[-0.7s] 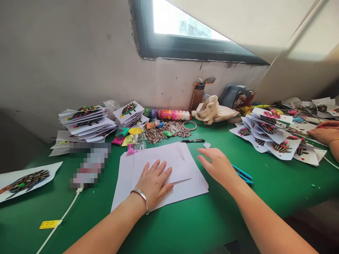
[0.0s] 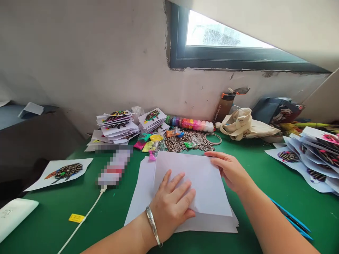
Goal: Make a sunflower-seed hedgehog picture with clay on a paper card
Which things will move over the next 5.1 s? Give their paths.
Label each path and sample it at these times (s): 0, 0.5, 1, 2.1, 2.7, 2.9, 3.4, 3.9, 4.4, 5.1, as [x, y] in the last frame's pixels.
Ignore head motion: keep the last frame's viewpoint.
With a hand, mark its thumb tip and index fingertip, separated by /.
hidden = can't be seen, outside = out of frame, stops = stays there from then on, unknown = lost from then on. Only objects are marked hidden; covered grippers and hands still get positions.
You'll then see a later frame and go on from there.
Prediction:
white half sheet of paper: [193, 182] [190, 181] [193, 187] [185, 178] [186, 180] [186, 177] [177, 156] [182, 162] [184, 169] [184, 177]
left hand: [193, 209]/[193, 193] [171, 187]/[183, 183] [164, 184]/[174, 178] [168, 171]/[160, 182] [163, 170]/[166, 165] [165, 174]/[167, 165] [164, 165]/[163, 170] [168, 170]/[163, 179] [172, 176]/[167, 184] [167, 171]/[164, 179]
right hand: [209, 161]/[203, 154] [226, 158]/[212, 155] [205, 195]/[191, 175] [198, 167]/[195, 169] [203, 166]/[194, 163] [204, 166]/[195, 161] [196, 164]/[193, 173] [199, 162]/[190, 161] [201, 160]/[193, 159] [200, 162]/[195, 165]

